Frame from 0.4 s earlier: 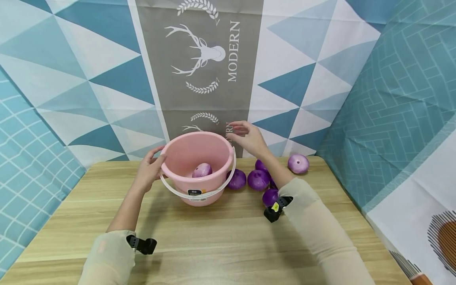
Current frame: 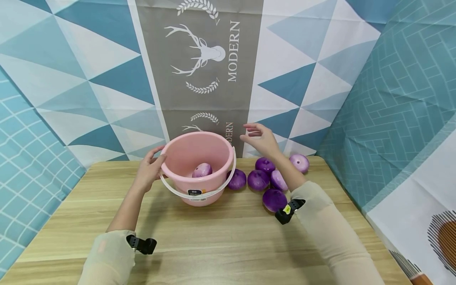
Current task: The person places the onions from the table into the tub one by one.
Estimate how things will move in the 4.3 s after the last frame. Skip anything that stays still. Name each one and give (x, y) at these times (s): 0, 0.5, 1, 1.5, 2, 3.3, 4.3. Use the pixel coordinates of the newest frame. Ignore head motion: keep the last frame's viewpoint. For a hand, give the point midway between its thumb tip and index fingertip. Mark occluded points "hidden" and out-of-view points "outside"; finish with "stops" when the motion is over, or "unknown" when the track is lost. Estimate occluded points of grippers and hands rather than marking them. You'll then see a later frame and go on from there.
right hand: (239, 131) (249, 135) (258, 141) (264, 147) (268, 153) (277, 167) (279, 174)

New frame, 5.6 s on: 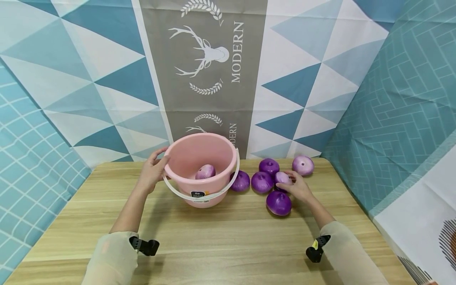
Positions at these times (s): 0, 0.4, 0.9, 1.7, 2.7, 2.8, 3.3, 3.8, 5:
purple and white onion: (283, 181) (285, 179) (287, 176) (286, 170) (285, 164) (284, 163) (282, 158) (277, 154) (266, 146)
right hand: (279, 178) (282, 176) (285, 172) (284, 166) (282, 160) (281, 159) (279, 154) (274, 149) (262, 142)

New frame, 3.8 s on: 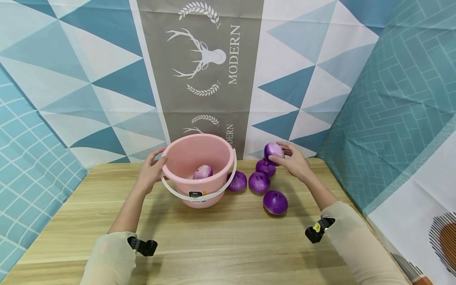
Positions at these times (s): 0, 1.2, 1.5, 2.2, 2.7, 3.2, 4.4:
purple and white onion: (274, 154) (263, 146) (260, 145) (252, 141) (247, 139) (241, 138) (227, 138)
right hand: (270, 150) (259, 142) (257, 141) (248, 137) (242, 135) (236, 134) (221, 134)

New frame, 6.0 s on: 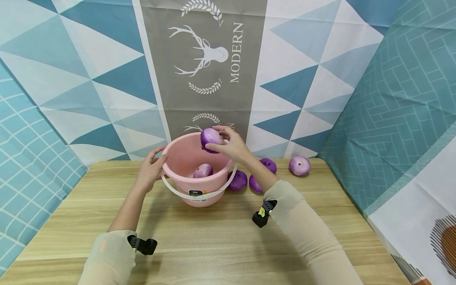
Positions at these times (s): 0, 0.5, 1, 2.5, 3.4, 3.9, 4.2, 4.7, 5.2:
purple and white onion: (212, 140) (208, 141) (207, 141) (197, 145) (197, 151) (194, 156) (193, 157) (187, 174) (187, 174)
right hand: (205, 136) (202, 137) (201, 137) (189, 142) (188, 150) (185, 154) (185, 153) (188, 148) (193, 142)

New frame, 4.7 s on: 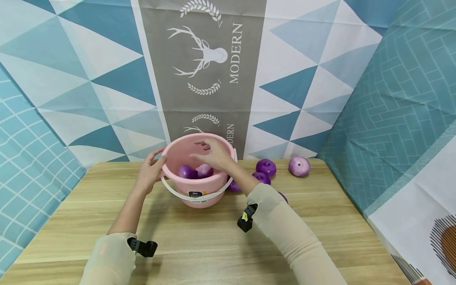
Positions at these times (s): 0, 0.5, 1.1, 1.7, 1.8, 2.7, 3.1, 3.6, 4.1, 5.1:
right hand: (188, 149) (193, 143) (210, 137) (225, 137) (227, 138) (239, 147) (244, 152) (249, 160) (253, 167) (262, 177)

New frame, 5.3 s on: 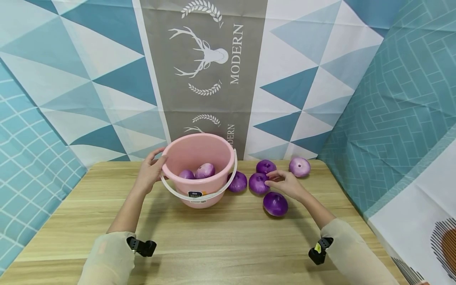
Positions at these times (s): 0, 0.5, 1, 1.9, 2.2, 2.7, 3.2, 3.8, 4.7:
dark purple onion: (275, 204) (275, 204) (275, 204) (275, 204) (275, 203) (274, 201) (275, 193) (272, 186) (266, 175)
right hand: (263, 181) (266, 187) (269, 193) (269, 201) (268, 201) (268, 198) (269, 189) (267, 182) (261, 171)

